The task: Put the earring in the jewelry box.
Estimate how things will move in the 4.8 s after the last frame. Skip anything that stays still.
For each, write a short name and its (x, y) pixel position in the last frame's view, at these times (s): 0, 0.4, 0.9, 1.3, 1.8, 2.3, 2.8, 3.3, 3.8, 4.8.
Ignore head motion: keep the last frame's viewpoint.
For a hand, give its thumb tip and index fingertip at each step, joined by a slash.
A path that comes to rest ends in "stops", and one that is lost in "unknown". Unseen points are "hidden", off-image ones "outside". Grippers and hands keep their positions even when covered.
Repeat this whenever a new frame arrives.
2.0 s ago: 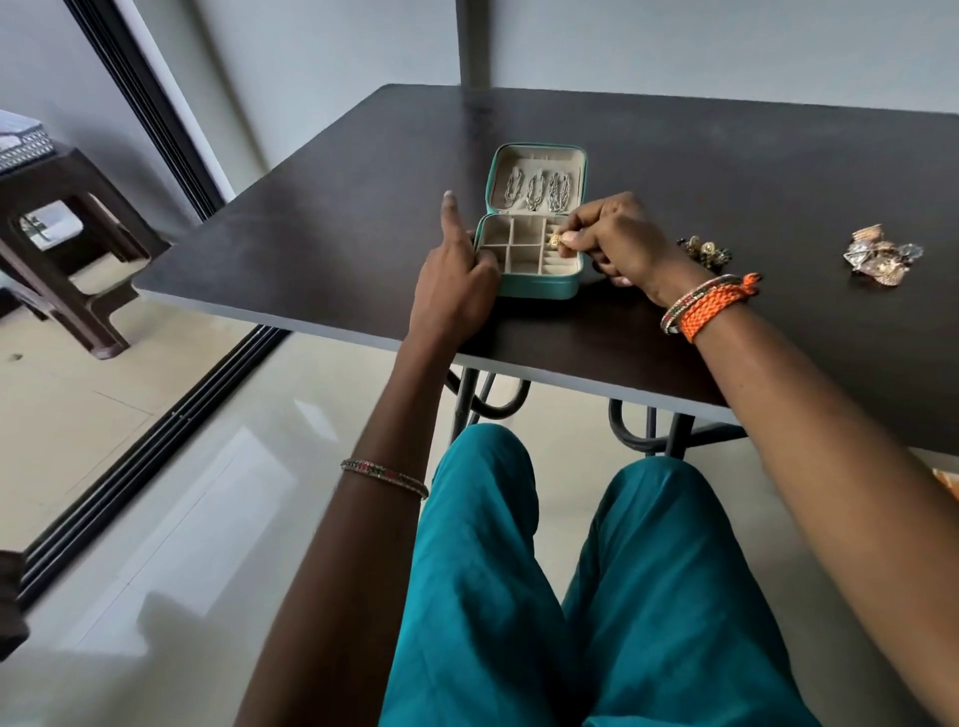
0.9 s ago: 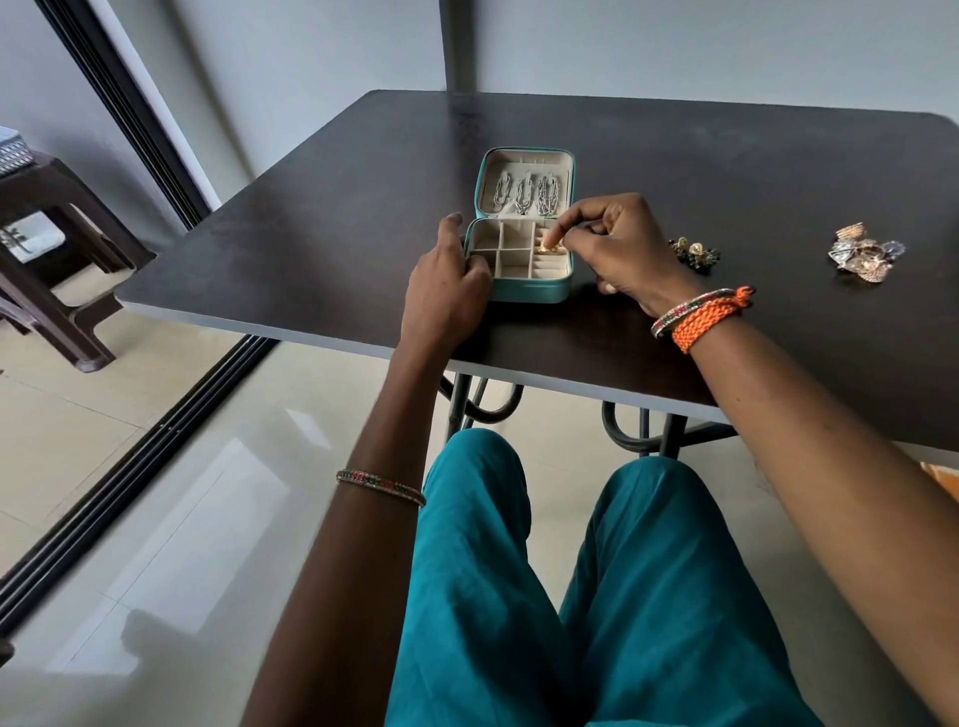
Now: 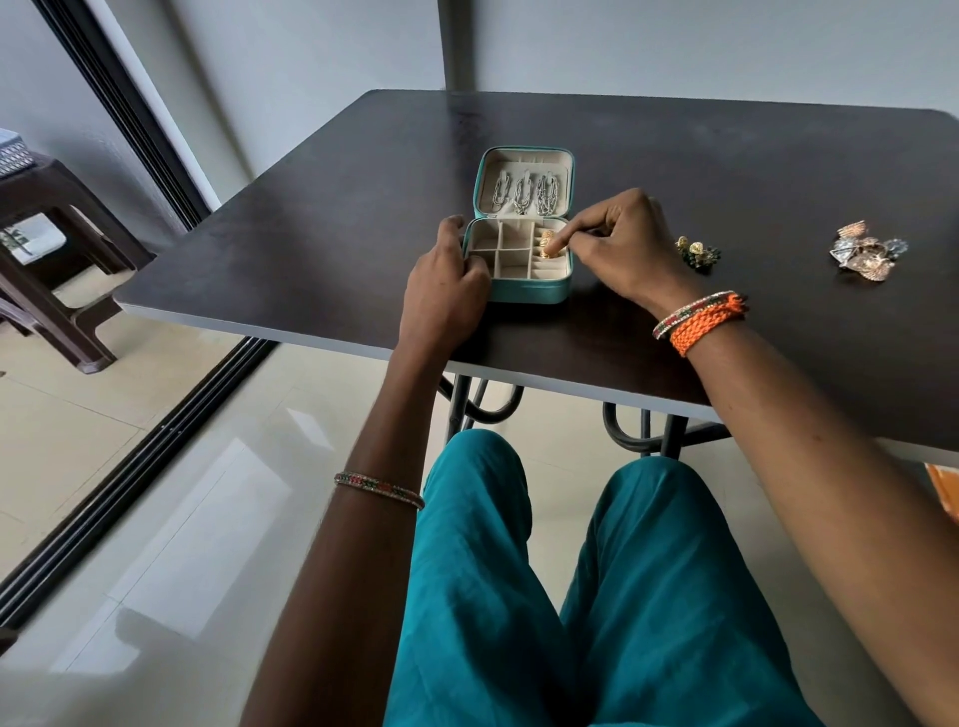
gold ring: hidden hidden hidden hidden hidden hidden (837, 270) (825, 264) (825, 260) (859, 210)
left hand: (470, 260)/(465, 214) (471, 258)/(467, 222) (723, 264)/(743, 239) (768, 274)/(800, 244) (769, 279)/(786, 268) (774, 284)/(795, 274) (776, 287)/(787, 282) (779, 279)/(796, 263) (809, 269)/(798, 272) (818, 262)/(800, 265)
right hand: (574, 233)/(545, 243) (568, 231)/(545, 242) (832, 221)/(813, 211) (842, 303)/(811, 267) (945, 298)/(872, 278) (882, 272)/(820, 258) (844, 274)/(848, 271) (826, 279)/(832, 263) (815, 284)/(828, 253) (848, 221)/(852, 197)

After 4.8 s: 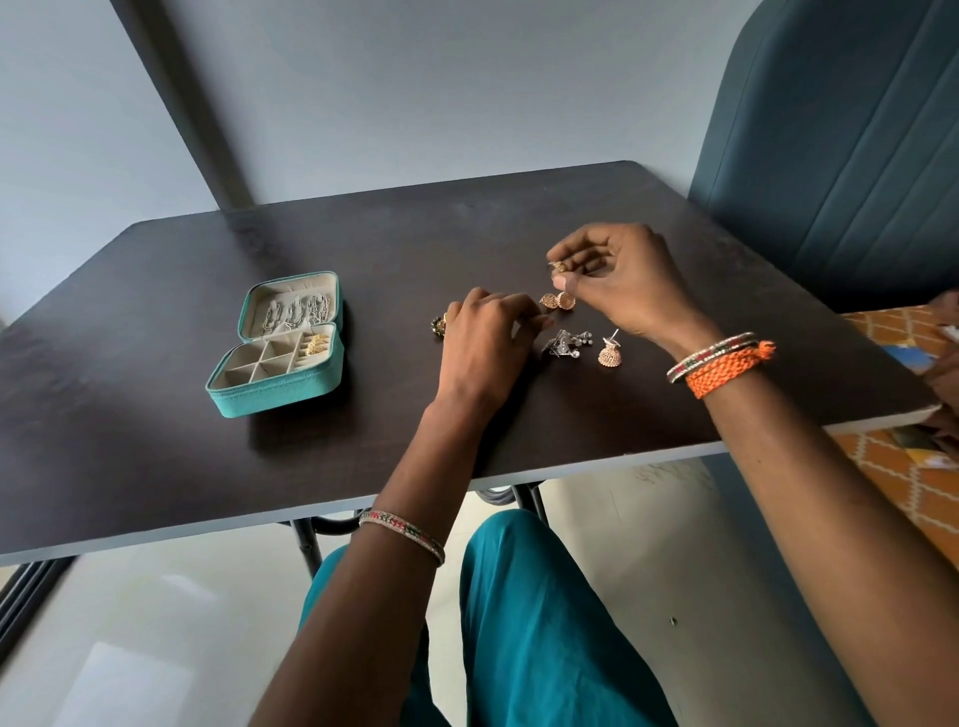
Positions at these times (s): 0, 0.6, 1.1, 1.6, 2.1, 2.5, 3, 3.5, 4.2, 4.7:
gold ring: (559, 267) (371, 309) (306, 366) (303, 372) (306, 377) (313, 376) (306, 381) (309, 364) stops
left hand: (548, 313)/(540, 317) (232, 323)/(254, 298) (239, 394)/(235, 342) (240, 386)/(236, 340) (242, 386)/(237, 341) (241, 387)/(233, 339) (238, 387)/(229, 337) (239, 386)/(235, 344) (352, 335)/(356, 296) (415, 305)/(425, 289)
right hand: (554, 278)/(549, 259) (376, 321)/(358, 296) (321, 369)/(301, 354) (314, 374)/(294, 356) (322, 378)/(300, 365) (333, 366)/(294, 355) (357, 352)/(314, 372) (404, 314)/(338, 307) (544, 342)/(539, 299) (546, 304)/(531, 276)

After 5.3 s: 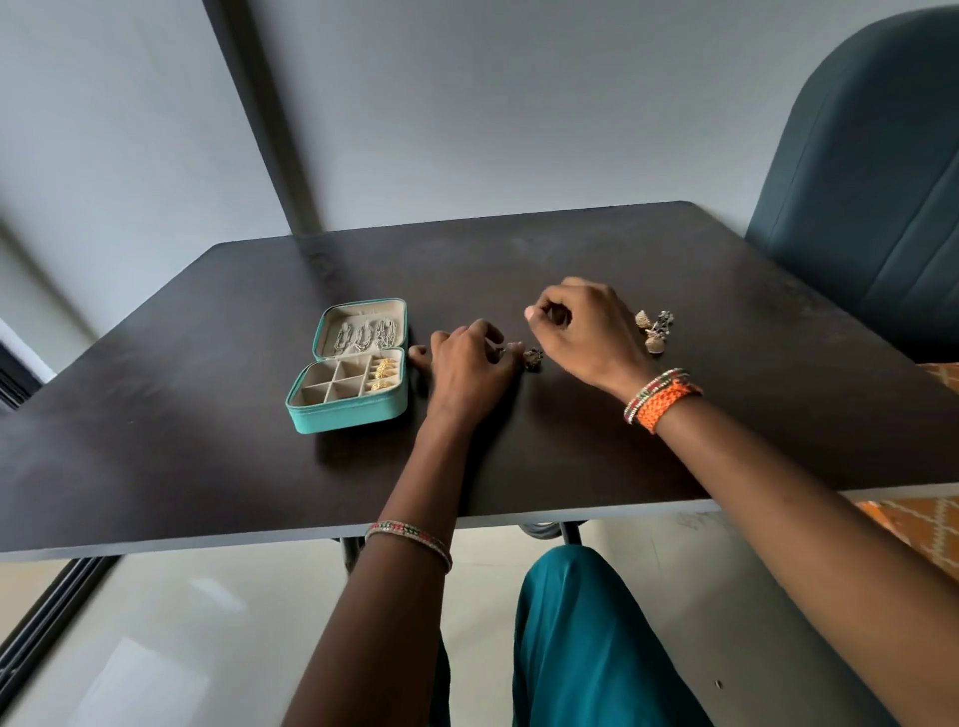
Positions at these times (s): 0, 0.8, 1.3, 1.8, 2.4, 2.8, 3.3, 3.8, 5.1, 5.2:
gold and green beaded earring: (505, 355) (490, 335) (497, 327) (501, 331) (499, 333) (497, 337) (501, 328) (497, 333) stops
gold and green beaded earring: (532, 358) (522, 336) (516, 321) (519, 325) (519, 328) (511, 333) stops
left hand: (516, 336)/(498, 339) (490, 327)/(493, 320) (495, 322)/(495, 316) (490, 324)/(497, 320) (484, 328)/(492, 313) (494, 325)/(494, 326) (498, 315)/(496, 315) (494, 317)/(497, 321) (494, 322)/(490, 326) (491, 319)/(488, 324)
right hand: (531, 306)/(543, 324) (519, 331)/(518, 330) (524, 315)/(517, 300) (527, 328)/(511, 305) (539, 340)/(507, 307) (510, 322)/(504, 311) (514, 315)/(506, 311) (516, 320)/(510, 313) (508, 326)/(507, 319) (506, 327)/(507, 319)

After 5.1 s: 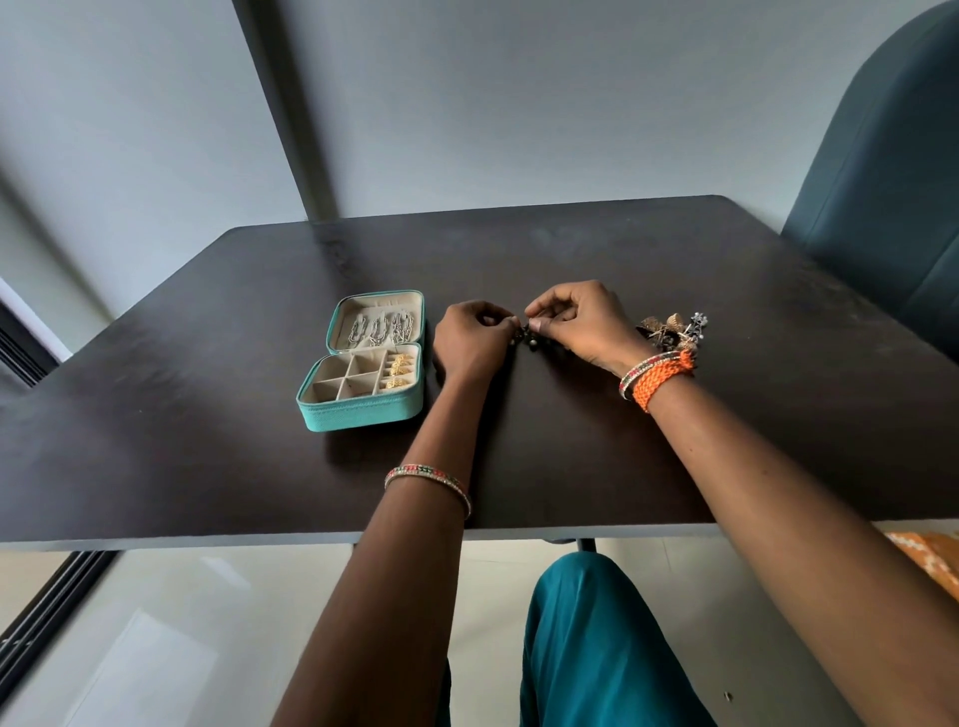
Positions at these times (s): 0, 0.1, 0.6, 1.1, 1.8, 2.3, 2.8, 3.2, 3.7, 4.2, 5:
rose-gold drop earring: (686, 349) (686, 349) (686, 349) (686, 349) (690, 343) (640, 338) (615, 351) (604, 351) (594, 348) (576, 394) (547, 416)
rose-gold drop earring: (664, 325) (664, 325) (664, 325) (664, 325) (664, 325) (664, 325) (664, 325) (654, 321) (678, 274) (619, 381) (575, 418)
left hand: (516, 319)/(512, 323) (514, 316)/(510, 320) (481, 296)/(496, 301) (568, 285)/(594, 301) (611, 345)/(630, 362) (645, 343)/(643, 330) (614, 322)/(610, 324) (605, 323)/(606, 321) (597, 317)/(598, 318) (567, 381)/(576, 360) (544, 407)/(543, 392)
right hand: (530, 324)/(530, 316) (529, 324)/(530, 316) (547, 298)/(541, 300) (655, 249)/(646, 245) (686, 337)/(695, 346) (655, 343)/(661, 343) (673, 304)/(658, 308) (665, 305)/(652, 313) (701, 261)/(673, 256) (625, 351)/(608, 346) (582, 388)/(565, 387)

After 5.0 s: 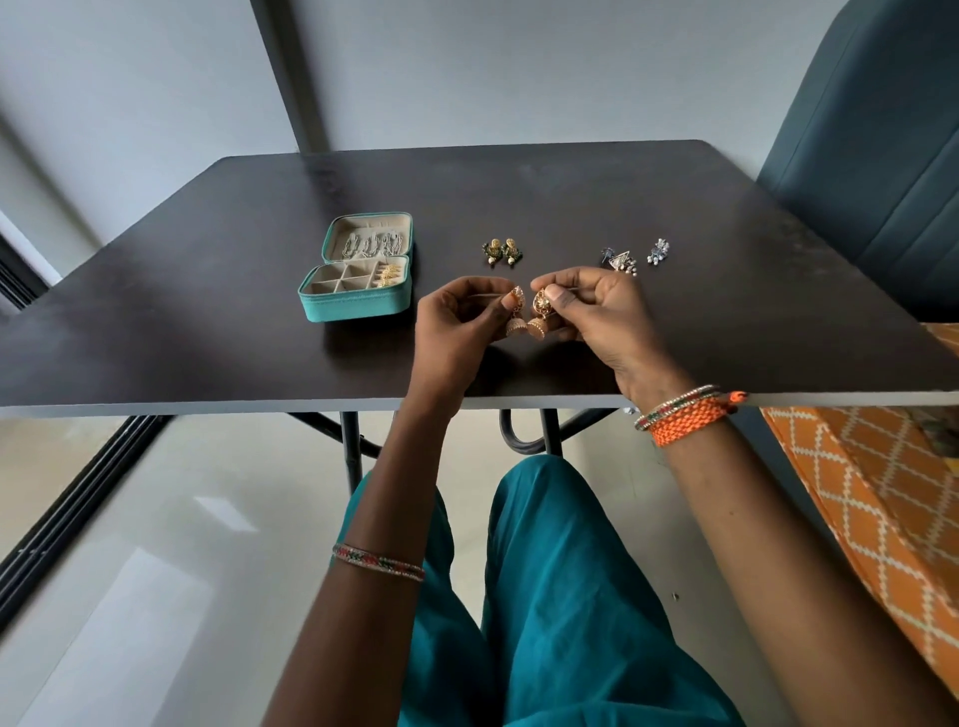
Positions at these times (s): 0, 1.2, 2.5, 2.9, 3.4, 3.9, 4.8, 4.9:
silver dangling earring: (610, 259) (610, 259) (610, 261) (615, 235) (568, 219) (566, 228) (553, 243) (552, 247)
left hand: (513, 305)/(513, 292) (517, 304)/(511, 298) (558, 208)/(563, 214) (568, 209)/(568, 215) (563, 203)/(566, 200) (548, 199)/(550, 196) (556, 207)/(556, 203) (557, 208)/(557, 206)
right hand: (547, 290)/(533, 288) (532, 291)/(524, 292) (611, 241)/(606, 248) (620, 202)/(621, 211) (567, 208)/(584, 186) (562, 209)/(564, 196) (658, 245)/(647, 249) (654, 248)/(645, 253)

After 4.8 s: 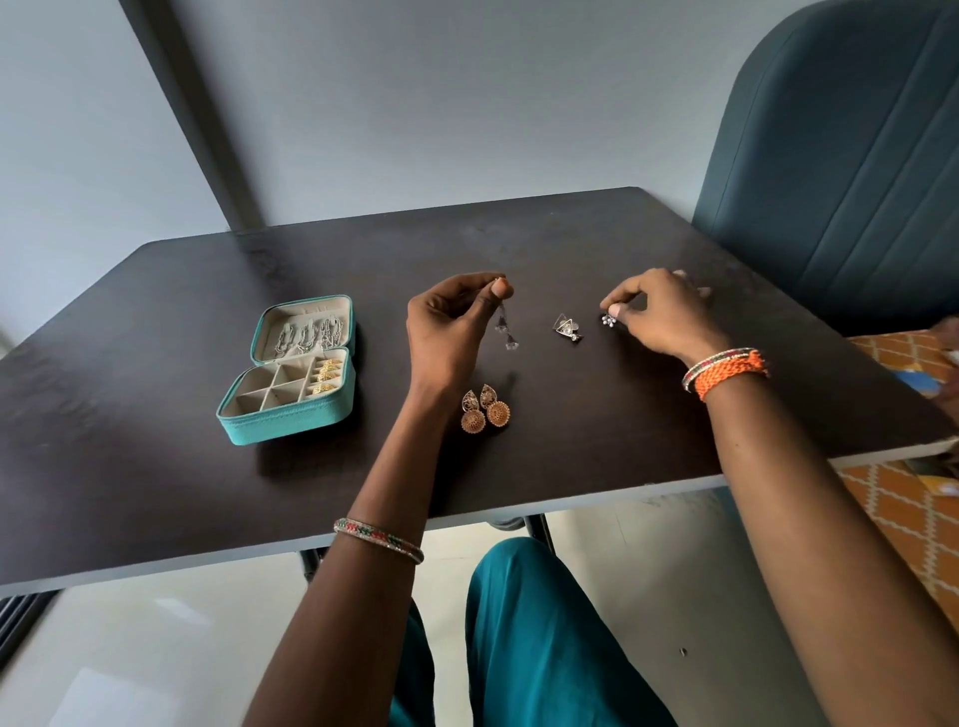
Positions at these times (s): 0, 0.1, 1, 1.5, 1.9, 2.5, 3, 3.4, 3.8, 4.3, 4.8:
silver dangling earring: (505, 322) (504, 326) (506, 319) (499, 329) (499, 353) (540, 374) (603, 443) (600, 430) (593, 420) stops
silver dangling earring: (610, 319) (608, 323) (574, 292) (514, 321) (515, 345) (563, 360) (626, 428) (613, 418) (603, 408) (602, 401) (605, 408)
left hand: (503, 285)/(502, 280) (504, 286)/(504, 283) (513, 287)/(512, 276) (498, 283)/(497, 277) (488, 315)/(487, 305) (526, 337)/(535, 339) (584, 407)/(595, 410) (589, 390)/(593, 392) (579, 380)/(577, 382) (566, 383)/(569, 382) (548, 301)/(552, 303)
right hand: (612, 305)/(602, 310) (609, 309)/(600, 314) (569, 266)/(570, 255) (512, 284)/(500, 273) (514, 309)/(500, 298) (565, 340)/(550, 316) (619, 402)/(607, 384) (607, 389)/(607, 384) (597, 378)/(595, 378) (596, 373)/(599, 378) (576, 326)/(596, 340)

